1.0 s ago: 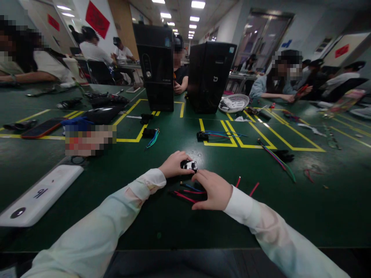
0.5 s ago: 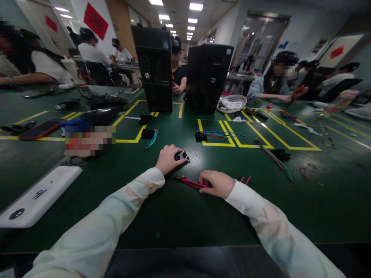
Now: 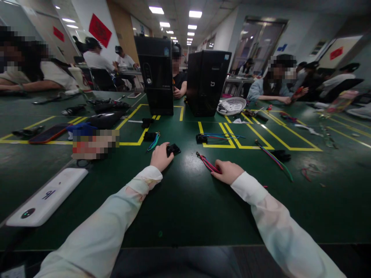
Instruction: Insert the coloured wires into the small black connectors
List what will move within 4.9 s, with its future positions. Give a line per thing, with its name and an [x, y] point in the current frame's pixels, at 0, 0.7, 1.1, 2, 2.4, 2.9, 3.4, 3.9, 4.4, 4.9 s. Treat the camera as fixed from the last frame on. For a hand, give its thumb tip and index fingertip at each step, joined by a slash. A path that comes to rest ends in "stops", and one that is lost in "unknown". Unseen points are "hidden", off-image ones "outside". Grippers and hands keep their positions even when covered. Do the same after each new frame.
small black connector: [173, 150] [168, 136] stops
bundle of red and blue wires: [209, 164] [199, 156] [176, 146] [167, 132] [169, 151] [166, 146] stops
left hand: [172, 153]/[169, 144] [168, 144]/[174, 137] [169, 147]/[171, 137] [167, 142]/[168, 133] [166, 144]/[170, 132] [172, 149]/[178, 139] [190, 184]/[198, 185] [190, 175]/[197, 176] [195, 164]/[196, 155] [193, 169]/[196, 164]
right hand: [212, 173]/[217, 170] [203, 165]/[205, 164] [180, 155]/[184, 153] [168, 139]/[173, 140] [177, 142]/[177, 139] [206, 151]/[202, 153] [204, 140]/[206, 132] [200, 141]/[205, 135] [200, 142]/[206, 136] [206, 144]/[210, 137]

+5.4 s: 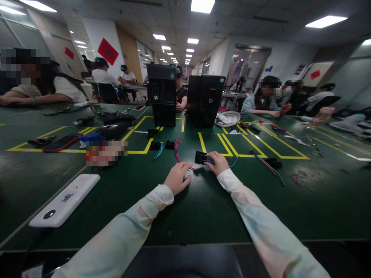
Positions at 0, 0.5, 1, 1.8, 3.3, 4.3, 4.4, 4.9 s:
black connector with coloured wires: [201, 158] [187, 182] [186, 182] [190, 182] stops
left hand: [190, 176]/[194, 166] [190, 191]/[188, 176] [190, 188]/[187, 179] stops
right hand: [205, 162]/[205, 157] [196, 187]/[194, 174] [199, 182]/[197, 182] [200, 183]/[200, 185] [200, 180]/[200, 181] stops

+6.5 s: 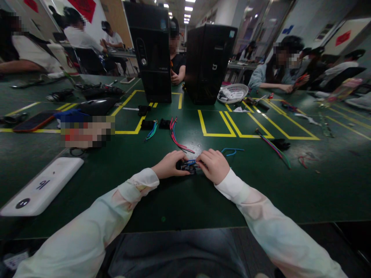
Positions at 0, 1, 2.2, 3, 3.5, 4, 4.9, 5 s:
blue wire: [204, 163] [207, 163] [197, 183] [201, 185] stops
right hand: [198, 162]/[199, 163] [200, 162]/[200, 162] [194, 185]/[196, 183] [201, 162]/[198, 163] [200, 162]/[200, 164] [200, 161]/[200, 164] [200, 155]/[198, 158] [199, 154]/[198, 156]

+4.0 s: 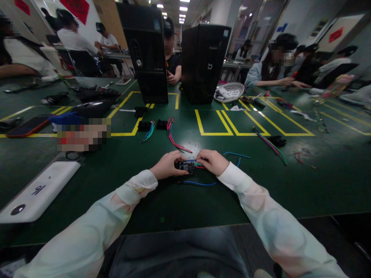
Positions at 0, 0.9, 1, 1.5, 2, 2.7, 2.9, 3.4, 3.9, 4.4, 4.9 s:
right hand: [198, 161]/[198, 163] [197, 155]/[196, 157] [196, 154]/[195, 156] [198, 159]/[198, 161] [199, 162]/[200, 164] [198, 161]/[198, 163] [198, 159]/[197, 160] [200, 162]/[199, 165] [199, 161]/[199, 163] [198, 155]/[197, 157] [198, 157]/[198, 159]

